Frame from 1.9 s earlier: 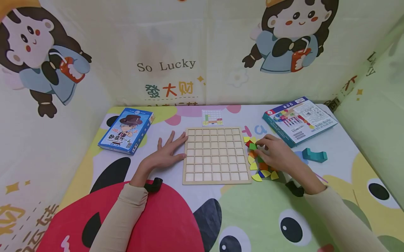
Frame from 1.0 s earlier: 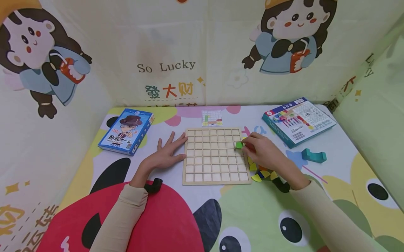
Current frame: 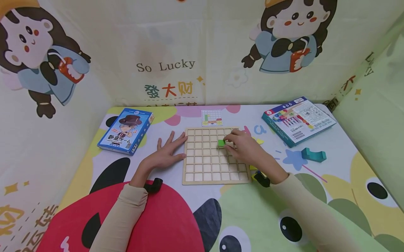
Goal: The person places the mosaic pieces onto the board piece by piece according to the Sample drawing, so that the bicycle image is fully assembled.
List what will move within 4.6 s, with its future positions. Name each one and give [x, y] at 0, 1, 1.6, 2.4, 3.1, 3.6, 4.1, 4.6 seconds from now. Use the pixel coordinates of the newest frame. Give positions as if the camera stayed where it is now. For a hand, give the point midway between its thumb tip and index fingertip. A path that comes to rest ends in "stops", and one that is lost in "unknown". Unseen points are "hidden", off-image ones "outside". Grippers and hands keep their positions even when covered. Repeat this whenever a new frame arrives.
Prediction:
green square mosaic tile: [221, 143] [203, 143] [199, 143] stops
right hand: [224, 146] [205, 146] [200, 145] [199, 146] [199, 147] [205, 146] [225, 148] [250, 153]

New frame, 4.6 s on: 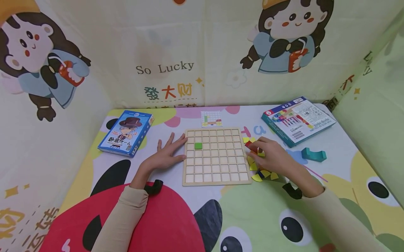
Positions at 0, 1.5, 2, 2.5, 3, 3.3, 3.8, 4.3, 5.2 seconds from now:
green square mosaic tile: hidden [270, 154] [270, 156] [271, 156] [271, 155] [270, 155] [262, 154] [243, 155] [221, 154]
right hand: [250, 154] [269, 159] [274, 160] [275, 160] [275, 160] [274, 159] [265, 158] [247, 158] [224, 157]

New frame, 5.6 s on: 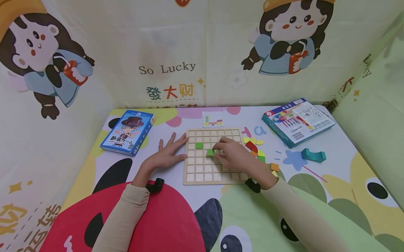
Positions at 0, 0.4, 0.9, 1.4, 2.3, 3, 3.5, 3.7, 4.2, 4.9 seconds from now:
green square mosaic tile: [210, 153] [203, 152] [200, 152] stops
right hand: [213, 156] [205, 154] [201, 155] [200, 156] [199, 156] [215, 152] [239, 154] [246, 155] [255, 158] [259, 160]

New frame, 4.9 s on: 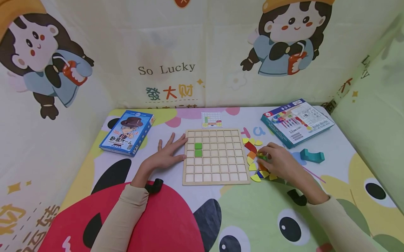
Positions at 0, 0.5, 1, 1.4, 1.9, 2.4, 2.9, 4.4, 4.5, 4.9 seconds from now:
green square mosaic tile: [262, 157] [266, 156] [268, 158] [268, 158] [268, 158] [268, 158] [270, 158] [225, 157] [221, 157] [212, 160]
right hand: [258, 160] [264, 160] [270, 159] [273, 161] [273, 162] [272, 162] [273, 161] [228, 161] [224, 162] [215, 163]

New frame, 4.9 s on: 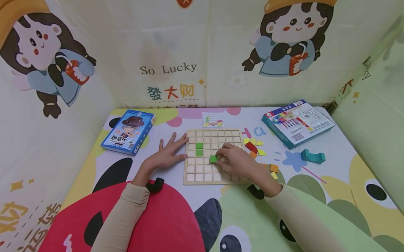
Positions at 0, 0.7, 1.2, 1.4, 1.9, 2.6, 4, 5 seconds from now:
green square mosaic tile: [213, 160] [201, 160] stops
right hand: [216, 162] [203, 163] [200, 164] [200, 164] [200, 164] [200, 164] [257, 153] [261, 155]

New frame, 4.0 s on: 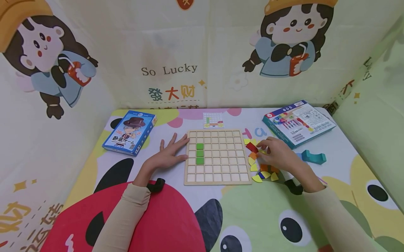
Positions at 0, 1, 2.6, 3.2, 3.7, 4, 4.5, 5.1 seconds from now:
small yellow mosaic piece: [263, 152] [261, 151] [248, 151] [229, 148] [219, 148] [213, 147] [209, 146] [208, 146]
right hand: [258, 154] [261, 155] [247, 154] [230, 151] [218, 151] [211, 150] [206, 148] [204, 147]

